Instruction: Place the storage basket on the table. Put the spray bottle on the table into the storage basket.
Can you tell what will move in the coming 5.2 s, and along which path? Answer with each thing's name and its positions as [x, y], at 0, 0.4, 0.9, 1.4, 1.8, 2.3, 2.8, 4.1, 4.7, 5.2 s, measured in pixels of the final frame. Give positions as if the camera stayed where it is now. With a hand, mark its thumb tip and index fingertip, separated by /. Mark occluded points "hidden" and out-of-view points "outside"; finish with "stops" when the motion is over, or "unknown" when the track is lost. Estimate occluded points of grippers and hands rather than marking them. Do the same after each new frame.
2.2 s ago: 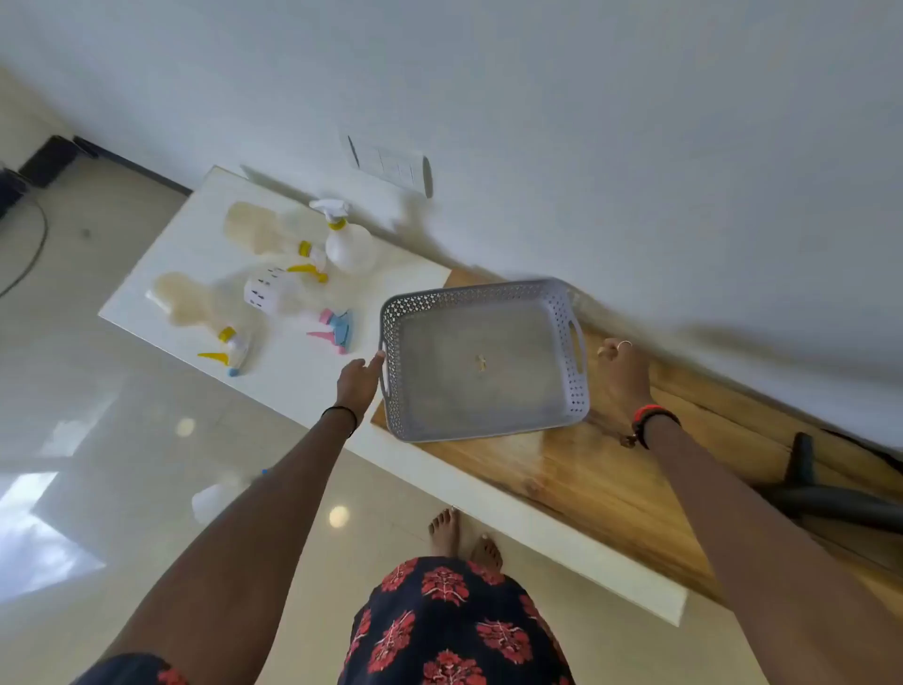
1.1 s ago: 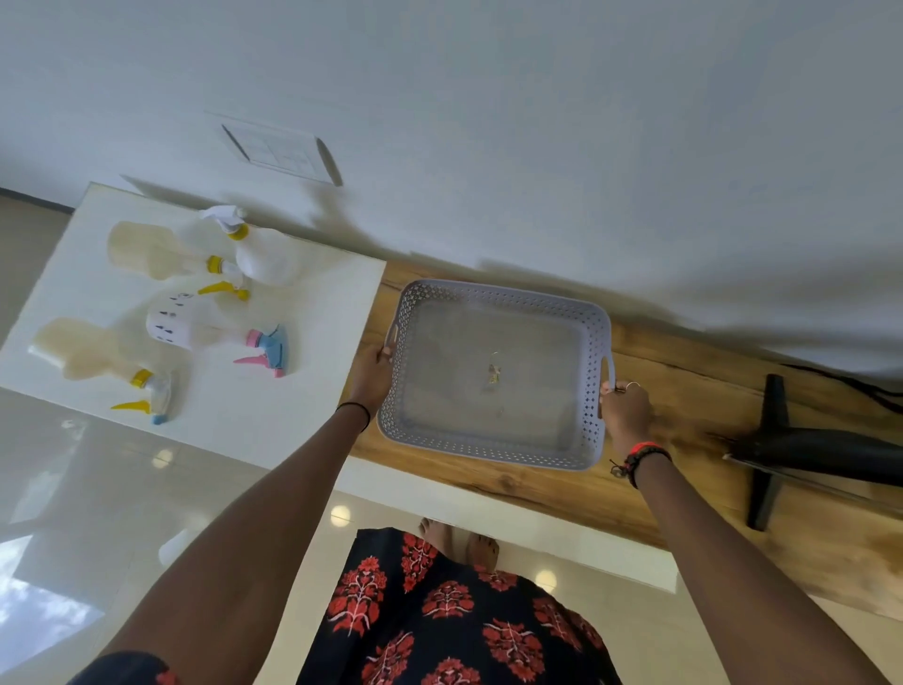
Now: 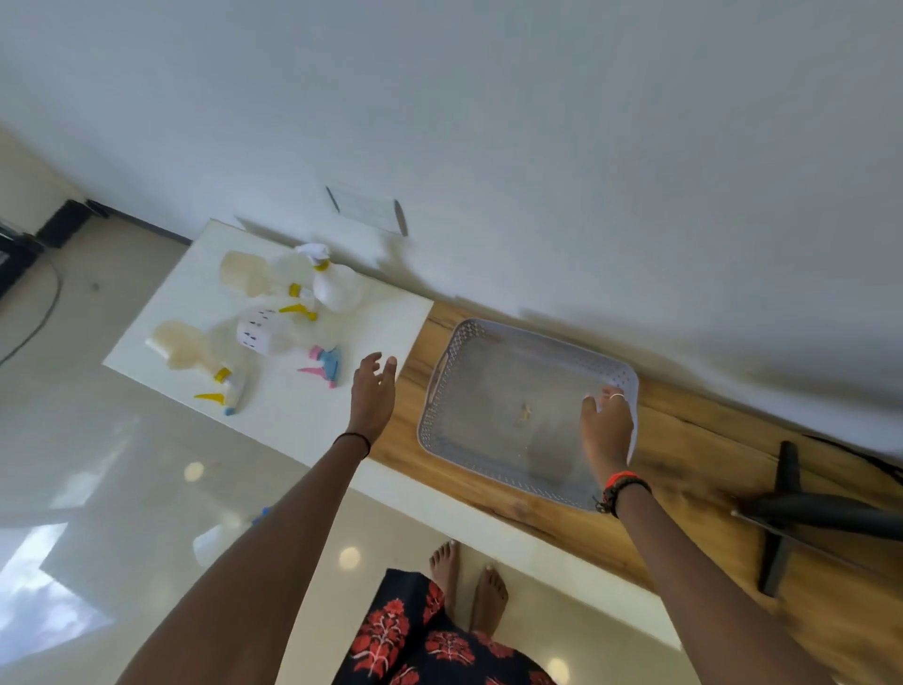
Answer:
spray bottle with pink and blue head: [284, 339] [284, 339] [284, 339] [280, 339] [283, 335] [307, 352] [404, 371] [487, 348] stops
left hand: [390, 359]/[381, 354] [294, 372]/[287, 364] [233, 358]/[227, 332] [262, 356]/[273, 304] [267, 356]/[266, 314] [305, 390]/[278, 352] [405, 414]/[379, 367] [478, 367]/[468, 331] [449, 381]/[427, 346] [345, 344]/[326, 323]
right hand: [595, 395]/[605, 389] [452, 385]/[448, 389] [326, 356]/[320, 357] [292, 327]/[304, 329] [288, 332]/[288, 330] [319, 373]/[307, 364] [419, 379]/[407, 387] [499, 358]/[502, 349] [486, 399]/[482, 396] [398, 344]/[391, 345]

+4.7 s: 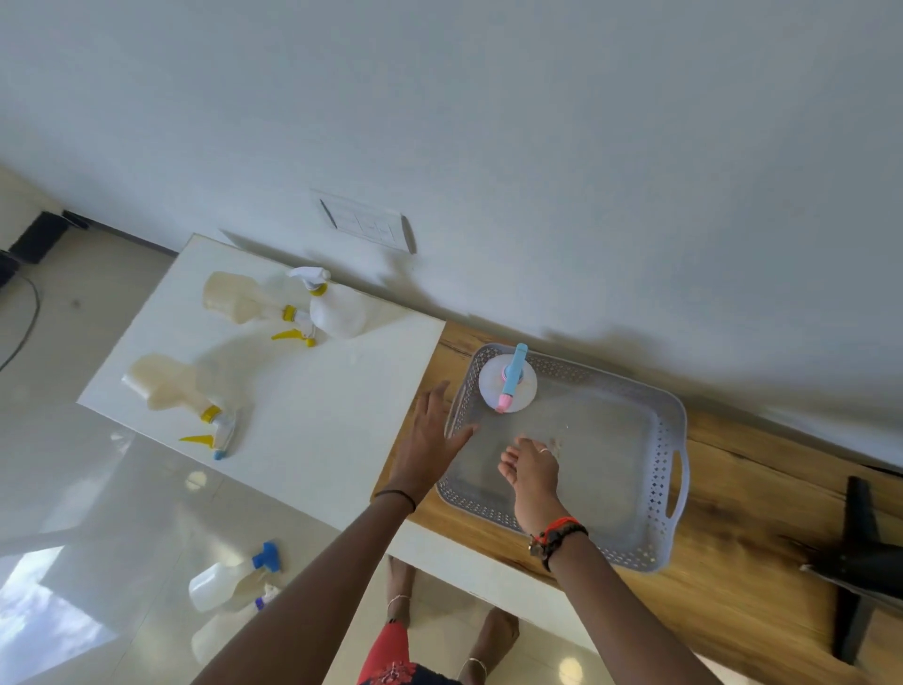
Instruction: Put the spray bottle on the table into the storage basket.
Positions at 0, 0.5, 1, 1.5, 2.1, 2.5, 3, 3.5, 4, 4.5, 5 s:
white spray bottle with white head and yellow collar: [333, 305] [333, 305] [333, 305] [334, 314] [338, 379] [380, 443] [507, 500] [562, 444] [565, 415] [564, 390] [569, 388]
left hand: [471, 425]/[443, 382] [348, 383]/[324, 357] [301, 331]/[305, 327] [312, 302]/[323, 311] [312, 364]/[322, 364] [365, 428]/[382, 439] [475, 489]/[493, 492] [533, 436]/[544, 434] [537, 420]/[554, 436] [529, 414]/[544, 412] [521, 432]/[531, 441]
right hand: [513, 442]/[509, 440] [409, 380]/[401, 382] [364, 297]/[360, 302] [338, 284]/[332, 295] [348, 361]/[362, 355] [400, 429]/[407, 426] [534, 496]/[538, 496] [585, 444]/[585, 447] [586, 420]/[574, 426] [574, 418]/[574, 411] [556, 451]/[555, 449]

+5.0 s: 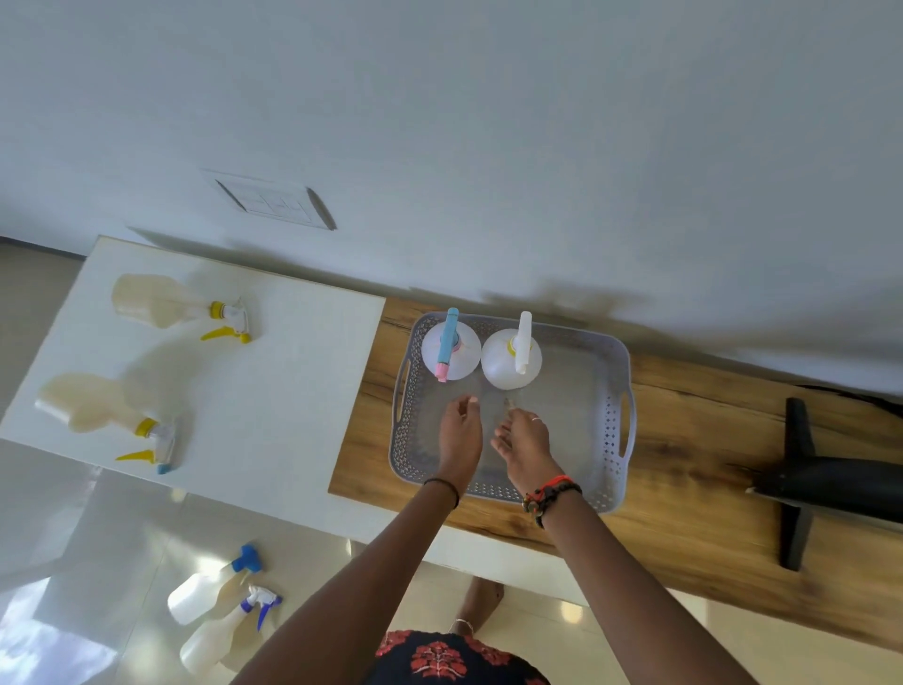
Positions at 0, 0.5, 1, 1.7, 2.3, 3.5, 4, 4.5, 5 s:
beige spray bottle with yellow trigger and nozzle: [169, 304] [169, 304] [169, 304] [186, 303] [207, 328] [511, 471] [560, 419] [562, 409] [567, 393]
left hand: [468, 401]/[479, 409] [297, 428]/[313, 423] [145, 349]/[153, 343] [159, 330]/[160, 273] [195, 366]/[172, 314] [512, 518]/[473, 440] [564, 455]/[538, 391] [542, 444]/[519, 402] [541, 433]/[543, 417]
right hand: [506, 415]/[503, 414] [385, 424]/[378, 425] [210, 364]/[209, 362] [173, 325]/[180, 325] [208, 335]/[197, 338] [528, 487]/[528, 473] [586, 430]/[586, 422] [587, 423]/[584, 420] [591, 414]/[591, 408]

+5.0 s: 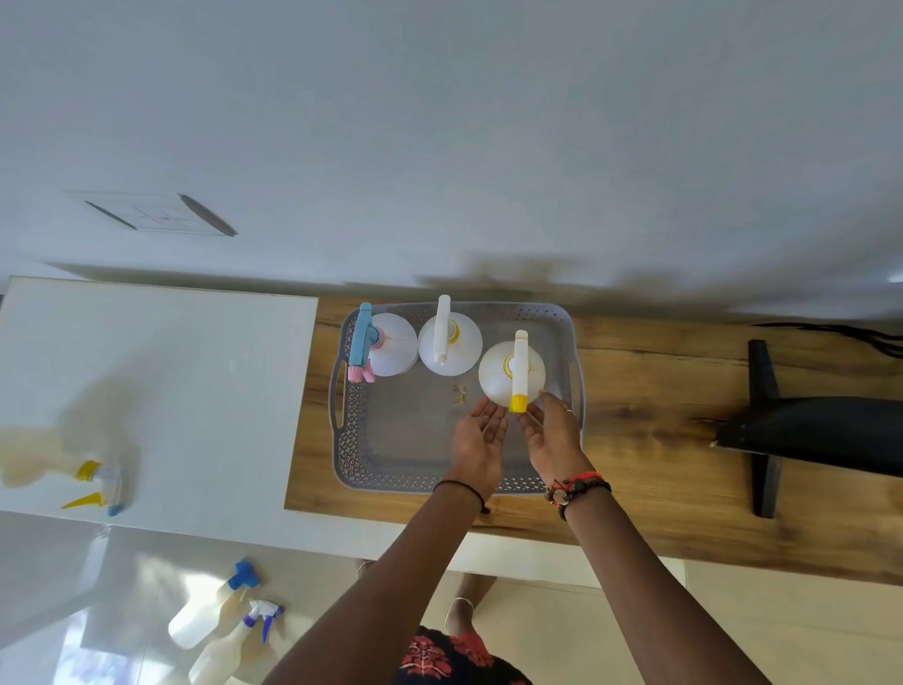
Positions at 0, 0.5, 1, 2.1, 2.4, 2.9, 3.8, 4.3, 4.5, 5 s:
beige spray bottle with yellow trigger and nozzle: [512, 373] [515, 348] stops
beige spray bottle with yellow trigger and blue nozzle: [48, 460] [48, 460] [48, 460] [48, 460] [48, 460] [40, 453] [118, 468] [308, 462] [354, 448] [380, 428]
left hand: [487, 420]/[492, 401] [481, 392]/[486, 375] [477, 401]/[482, 392] outside/[4, 510] [1, 488]/outside [27, 465]/outside [82, 489]/[117, 462] [282, 473]/[287, 446] [333, 454]/[338, 436] [356, 447]/[366, 451]
right hand: [537, 392]/[534, 386] [532, 372]/[527, 368] [529, 396]/[524, 397] [100, 446]/[90, 450] [36, 437]/[20, 446] [34, 420]/[43, 436] [135, 462]/[150, 460] [338, 450]/[328, 443] [379, 440]/[372, 426] [399, 416]/[403, 404]

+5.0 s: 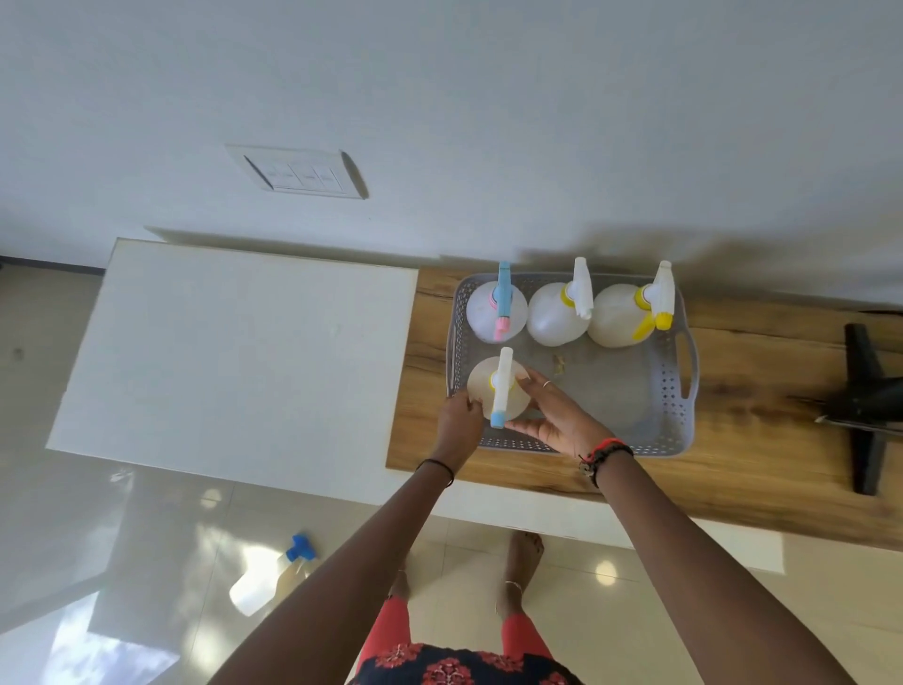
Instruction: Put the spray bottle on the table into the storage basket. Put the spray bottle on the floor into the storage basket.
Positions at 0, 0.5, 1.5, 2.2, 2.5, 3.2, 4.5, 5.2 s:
white spray bottle with purple trigger: [276, 625] [276, 625] [276, 625] [276, 625] [276, 625] [290, 614] outside [356, 658]
left hand: [473, 407]/[479, 412] [476, 412]/[480, 402] [248, 641]/[268, 629] outside outside [294, 644]/[266, 613] outside outside/[305, 618]
right hand: [515, 378]/[511, 370] [518, 373]/[516, 382] [381, 575]/[379, 581] outside [271, 669]/[277, 676] [281, 617]/[289, 622] outside [383, 647]/[388, 628]

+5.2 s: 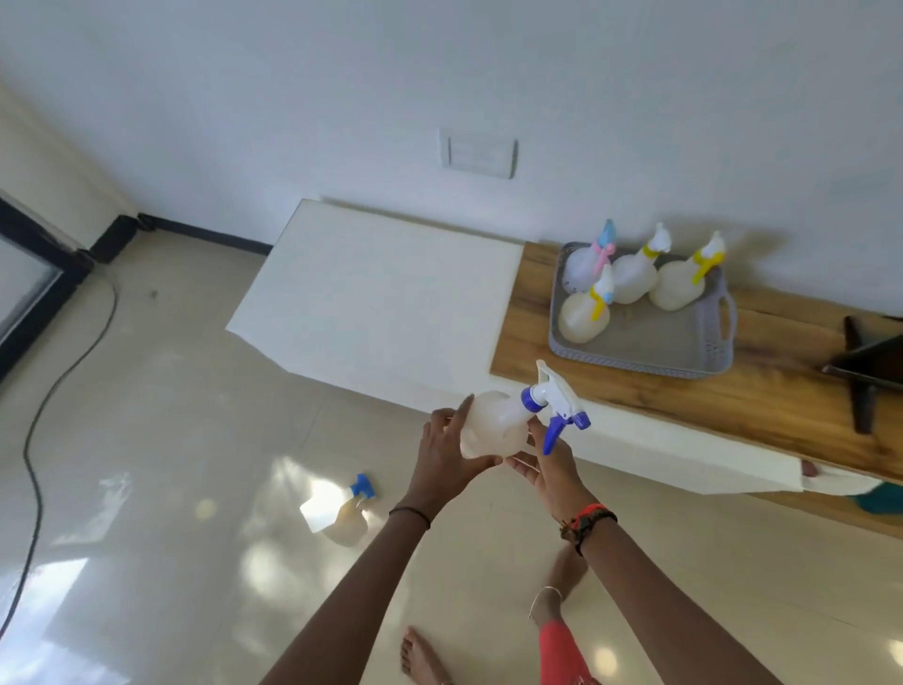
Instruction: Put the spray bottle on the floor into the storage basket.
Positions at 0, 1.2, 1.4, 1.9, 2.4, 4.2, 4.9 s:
white spray bottle with purple trigger: [508, 421] [656, 320] [654, 317] [644, 310] [646, 302] [545, 348] hidden
left hand: [510, 457]/[475, 393] [636, 326]/[623, 315] [635, 326]/[619, 318] [618, 334]/[630, 343] [614, 331]/[627, 341] [257, 513]/[274, 523] [316, 513]/[300, 503]
right hand: [531, 411]/[524, 418] [671, 328]/[661, 337] [668, 325]/[663, 330] [655, 325]/[654, 330] [659, 334]/[656, 327] [352, 507]/[348, 508] [337, 508]/[331, 511]

